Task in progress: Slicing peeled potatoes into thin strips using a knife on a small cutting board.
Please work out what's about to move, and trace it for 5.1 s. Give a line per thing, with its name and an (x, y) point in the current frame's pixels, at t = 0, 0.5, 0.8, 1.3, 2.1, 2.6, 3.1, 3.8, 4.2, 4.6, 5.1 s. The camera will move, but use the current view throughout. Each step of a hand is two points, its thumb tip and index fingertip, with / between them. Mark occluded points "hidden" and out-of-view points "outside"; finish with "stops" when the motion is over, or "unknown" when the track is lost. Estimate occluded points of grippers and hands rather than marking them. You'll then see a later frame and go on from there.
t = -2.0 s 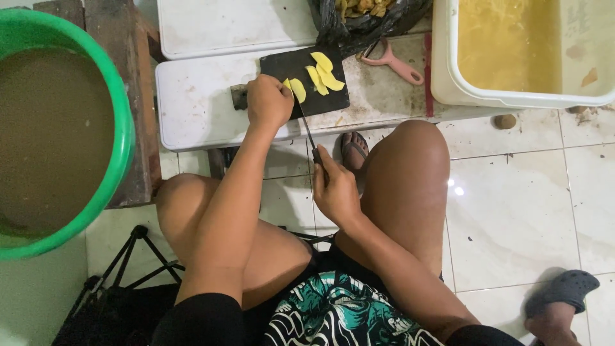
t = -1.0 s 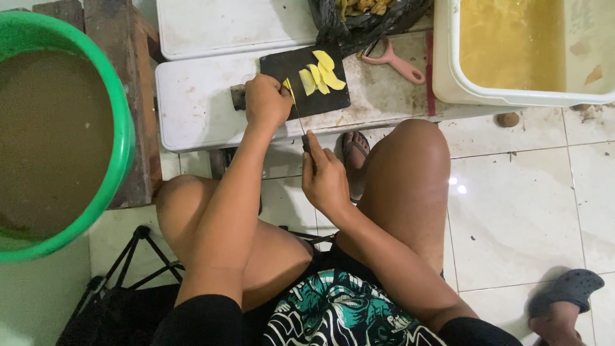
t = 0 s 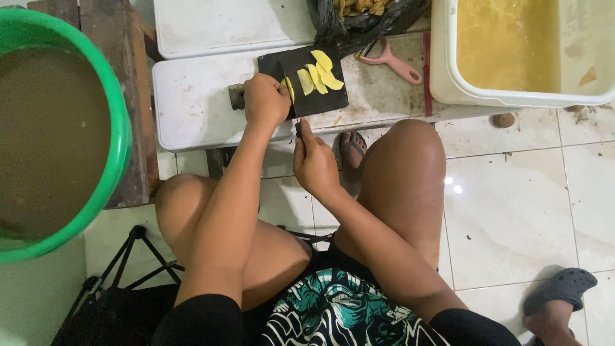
black-handled knife: (295, 111) (303, 133) (313, 133) (306, 125) (297, 125) (292, 113) (303, 133) (297, 120) (314, 120) (302, 124) (300, 123)
left hand: (279, 89)/(280, 93) (278, 88)/(283, 100) (279, 91)/(282, 94) (278, 92)/(277, 91) (278, 93)/(274, 90) (278, 91)/(276, 90) (279, 92)/(279, 92) (279, 91)/(277, 92) (280, 87)/(283, 78) (274, 95)/(279, 91) (277, 93)/(277, 90)
right hand: (301, 142)/(303, 121) (311, 168)/(311, 146) (321, 165)/(321, 144) (313, 158)/(314, 136) (302, 156)/(305, 134) (297, 144)/(301, 122) (312, 169)/(314, 146) (303, 148)/(304, 128) (319, 148)/(320, 126) (310, 154)/(311, 131) (308, 151)/(308, 129)

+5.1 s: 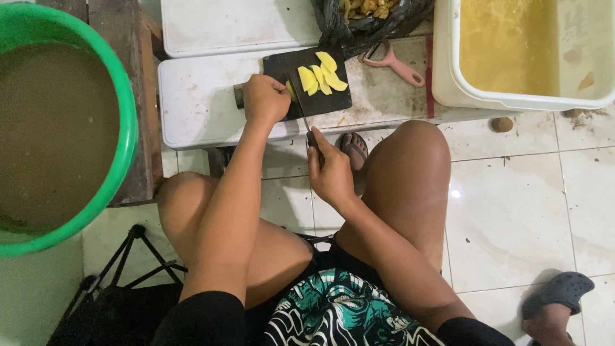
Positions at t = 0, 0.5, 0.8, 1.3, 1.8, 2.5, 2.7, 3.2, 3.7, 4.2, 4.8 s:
black-handled knife: (306, 122) (304, 125) (306, 125) (303, 120) (311, 134) (327, 121) (325, 122) (324, 123) (308, 127) stops
left hand: (282, 92)/(282, 90) (281, 95)/(276, 90) (282, 95)/(275, 88) (283, 95)/(282, 90) (283, 93)/(285, 93) (293, 91)/(310, 76) (295, 94)/(315, 80) (280, 95)/(291, 91) (288, 92)/(287, 99) (283, 101)/(286, 100) (284, 102)/(285, 98)
right hand: (313, 150)/(313, 128) (312, 153)/(311, 131) (312, 153)/(313, 130) (309, 150)/(310, 128) (320, 167)/(319, 146) (332, 154)/(335, 129) (331, 155)/(332, 129) (329, 153)/(332, 129) (316, 155)/(316, 133) stops

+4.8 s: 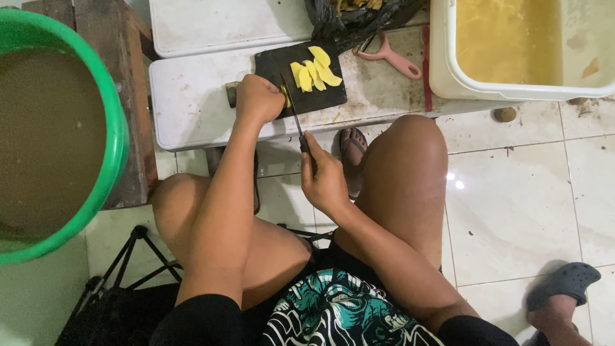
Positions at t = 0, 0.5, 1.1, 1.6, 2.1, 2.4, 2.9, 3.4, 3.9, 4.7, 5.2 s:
black-handled knife: (299, 127) (299, 129) (297, 128) (309, 117) (322, 111) (312, 114) (294, 125) (293, 124) (293, 123) (293, 124) (304, 124)
left hand: (276, 100)/(277, 95) (275, 98)/(277, 95) (279, 97)/(278, 97) (267, 96)/(266, 94) (309, 83)/(310, 77) (278, 81)/(279, 58) (272, 99)/(273, 92) (271, 95)/(268, 107) (275, 95)/(270, 105) (273, 94)/(270, 106) (273, 95)/(274, 100)
right hand: (306, 157)/(306, 134) (307, 158)/(306, 136) (304, 157)/(305, 136) (321, 151)/(318, 125) (330, 144)/(325, 120) (319, 146)/(321, 122) (304, 155)/(304, 132) (304, 154)/(302, 133) (301, 156)/(300, 133) (301, 155)/(300, 133) (314, 156)/(312, 133)

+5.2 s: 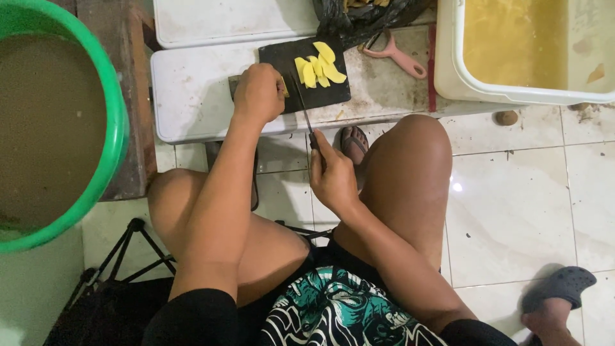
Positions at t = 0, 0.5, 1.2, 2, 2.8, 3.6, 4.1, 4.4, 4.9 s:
left hand: (277, 90)/(278, 96) (272, 93)/(268, 95) (274, 93)/(271, 100) (271, 94)/(267, 96) (275, 94)/(269, 98) (270, 94)/(265, 93) (266, 94)/(264, 93) (269, 88)/(268, 101) (268, 91)/(266, 97)

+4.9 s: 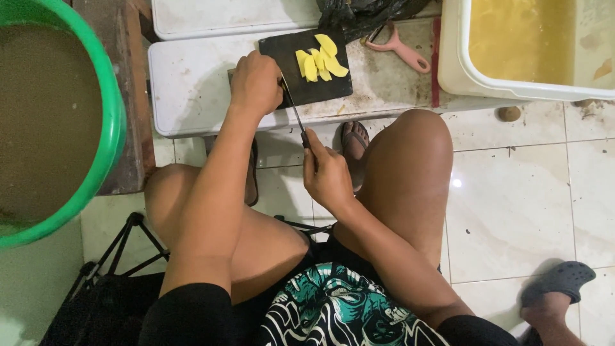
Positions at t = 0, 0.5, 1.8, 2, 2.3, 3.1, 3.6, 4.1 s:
black-handled knife: (299, 120) (299, 118) (301, 122) (310, 125) (302, 124) (302, 110) (303, 118) (327, 107)
peeled potato piece: (283, 82) (282, 79) (279, 80) (280, 81) (280, 80) (279, 69) stops
left hand: (269, 84)/(266, 91) (272, 85)/(270, 93) (272, 79)/(270, 84) (273, 79)/(271, 81) (266, 69)/(262, 66) (282, 103)/(282, 87) (287, 84)/(280, 73) (283, 72)/(285, 51)
right hand: (308, 154)/(308, 128) (308, 152)/(308, 126) (312, 155)/(311, 130) (321, 157)/(322, 133) (313, 154)/(313, 131) (314, 140)/(308, 118) (317, 147)/(310, 127) (347, 142)/(347, 117)

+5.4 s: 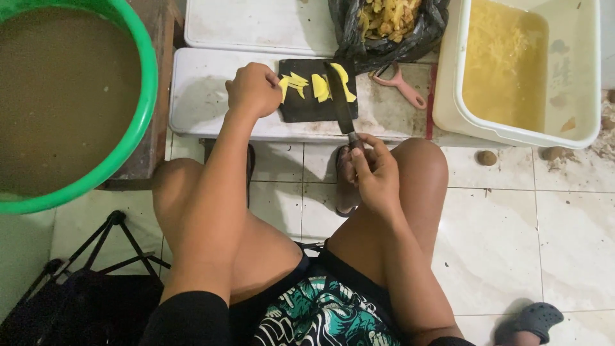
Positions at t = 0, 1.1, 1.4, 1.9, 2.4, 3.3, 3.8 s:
black-handled knife: (346, 120) (373, 103) (369, 95) (363, 78) (351, 99) (305, 130) (323, 135)
peeled potato piece: (283, 87) (290, 63) (297, 63) (298, 66) (278, 46) (267, 39) (271, 43)
pile of potato slices: (332, 85) (332, 83) (331, 79) (326, 64) stops
thin potato strips: (298, 83) (298, 83) (298, 83) (298, 83) (298, 83) (305, 92) (324, 101)
left hand: (273, 87)/(280, 91) (284, 58)/(285, 61) (290, 57)/(292, 62) (289, 66)/(290, 69) (270, 43)/(274, 46) (256, 34)/(261, 38) (262, 38)/(266, 42)
right hand: (356, 151)/(354, 138) (404, 109)/(393, 96) (399, 101)/(386, 87) (392, 81)/(376, 71) (374, 120)/(372, 101) (304, 158)/(310, 139) (321, 169)/(328, 148)

